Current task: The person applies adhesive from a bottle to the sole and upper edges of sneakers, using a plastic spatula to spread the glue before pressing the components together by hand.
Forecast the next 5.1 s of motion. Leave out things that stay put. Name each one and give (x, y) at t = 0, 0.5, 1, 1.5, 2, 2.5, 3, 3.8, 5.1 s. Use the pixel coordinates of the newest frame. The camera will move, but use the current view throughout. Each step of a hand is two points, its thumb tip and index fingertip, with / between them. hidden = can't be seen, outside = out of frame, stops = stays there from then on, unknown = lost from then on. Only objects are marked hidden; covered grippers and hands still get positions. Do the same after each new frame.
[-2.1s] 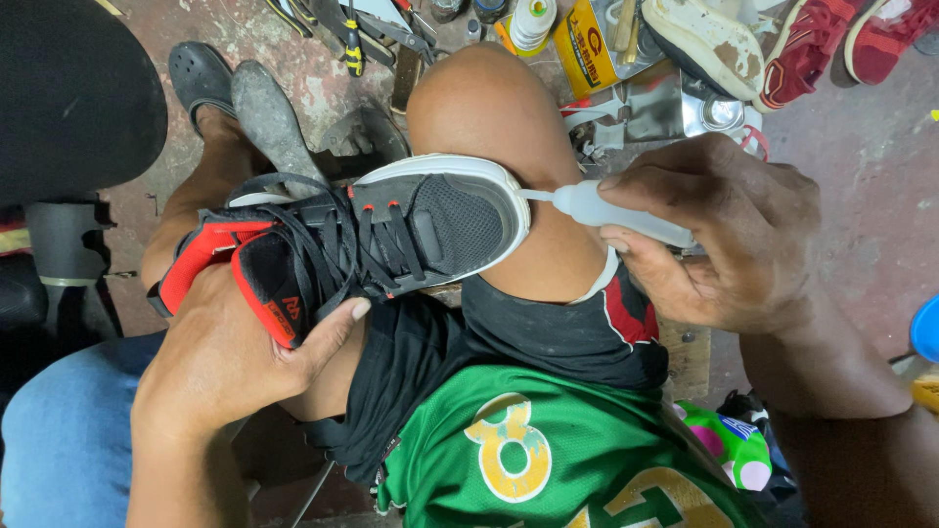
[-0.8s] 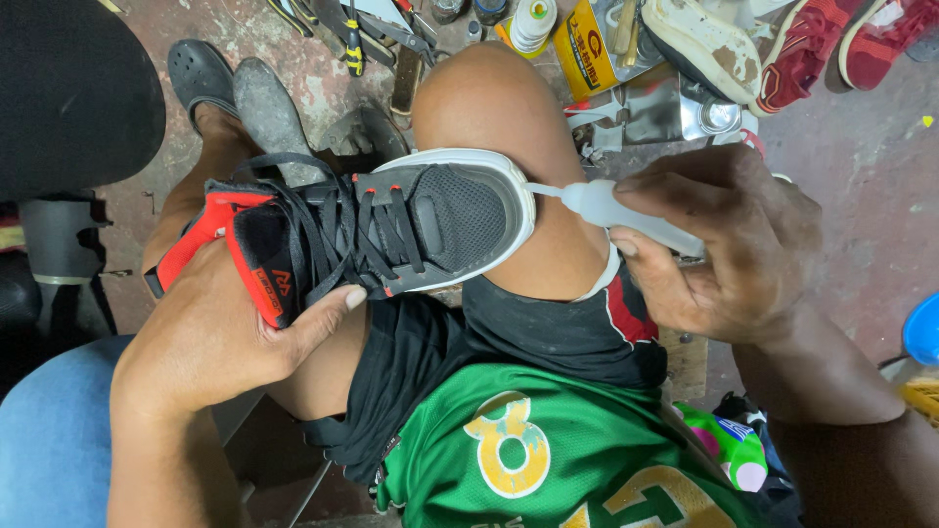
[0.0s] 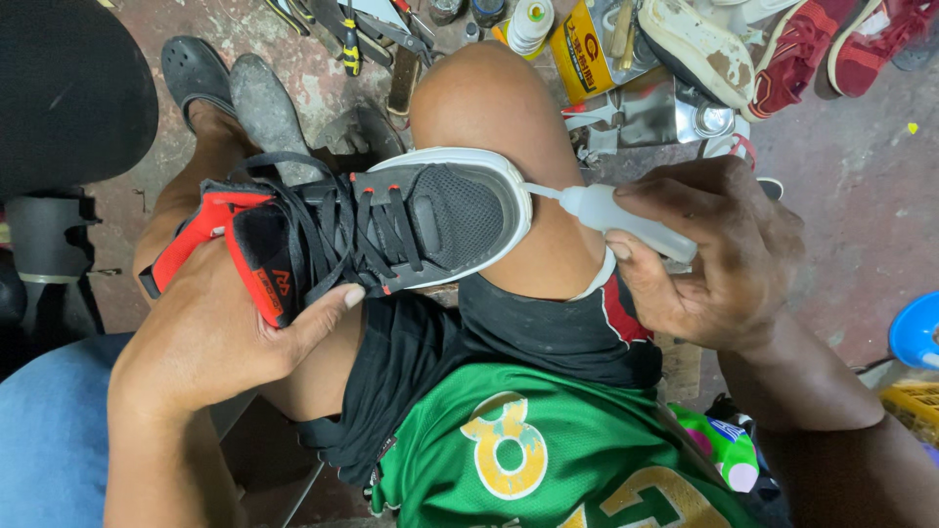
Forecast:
black and red sneaker: (357, 235) (349, 228) (349, 227) (353, 221) (351, 218) (345, 217) (346, 219) (349, 223) (364, 222)
small translucent glue bottle: (619, 216) (612, 214) (607, 224) (630, 219) (620, 220) (616, 243) (618, 235) (650, 221) (673, 63)
left hand: (349, 304)/(313, 245) (340, 297)/(298, 242) (340, 296)/(304, 237) (345, 293)/(311, 233) (343, 289)/(308, 234) (339, 287)/(314, 227) (337, 290)/(307, 233) (341, 292)/(301, 245) (354, 300)/(338, 235)
right hand: (605, 222)/(641, 185) (590, 228)/(624, 184) (594, 238)/(629, 208) (613, 232)/(663, 199) (603, 236)/(643, 197) (605, 257)/(639, 224) (602, 245)/(635, 209) (631, 231)/(667, 185) (717, 78)/(695, 42)

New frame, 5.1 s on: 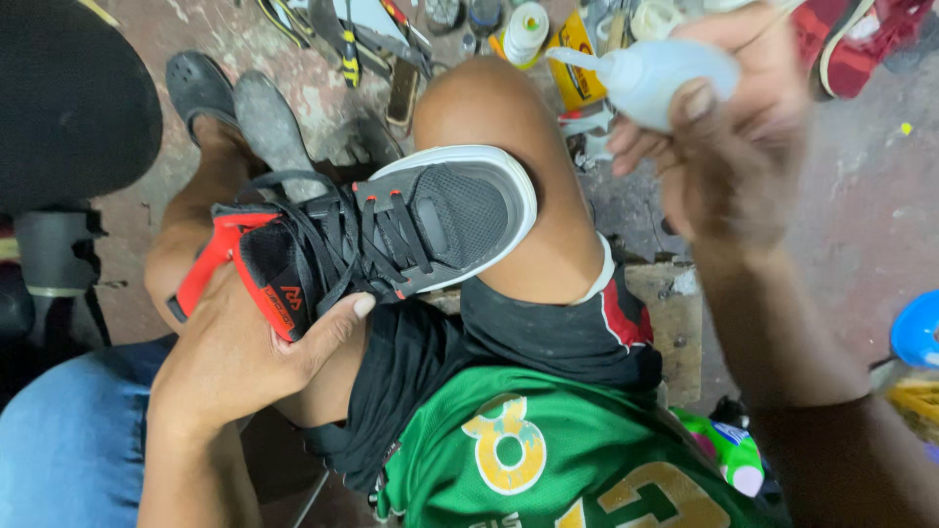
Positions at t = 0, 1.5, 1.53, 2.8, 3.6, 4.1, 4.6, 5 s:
small translucent glue bottle: (657, 81) (602, 115) (604, 112) (569, 233) (548, 235) (546, 239) (556, 242) (551, 236)
left hand: (361, 310)/(345, 248) (376, 293)/(365, 244) (376, 293)/(365, 244) (373, 301)/(367, 246) (371, 296)/(373, 257) (378, 319)/(377, 265) (339, 307)/(353, 255) (339, 303)/(355, 255)
right hand: (698, 95)/(678, 60) (639, 90)/(572, 122) (638, 90)/(576, 118) (511, 176)/(501, 154) (495, 171)/(492, 162) (502, 164)/(495, 161) (495, 188)/(477, 156) (486, 193)/(472, 155)

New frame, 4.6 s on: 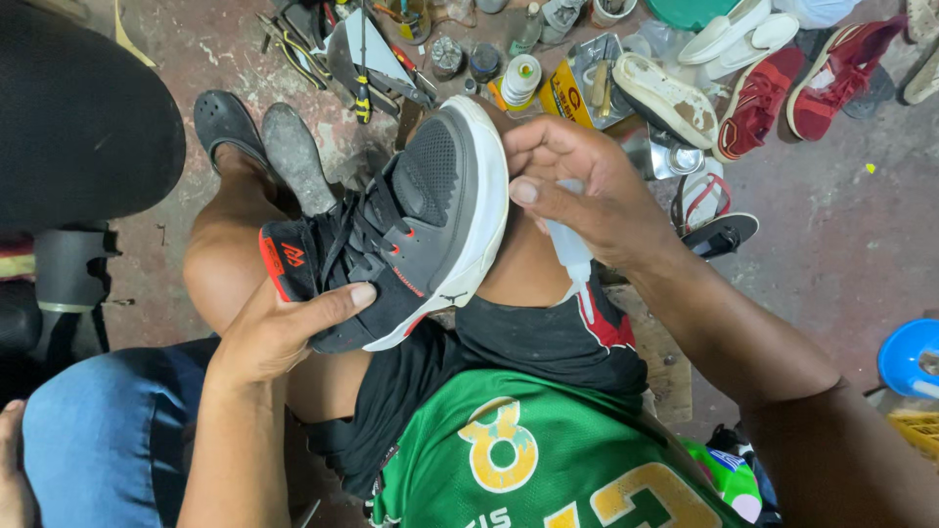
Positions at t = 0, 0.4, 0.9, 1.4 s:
left hand: (365, 297)/(378, 252) (365, 293)/(380, 252) (363, 280)/(386, 241) (365, 264)/(400, 244)
right hand: (517, 189)/(500, 163) (507, 195)/(494, 162) (496, 217)/(484, 139) (497, 205)/(479, 145)

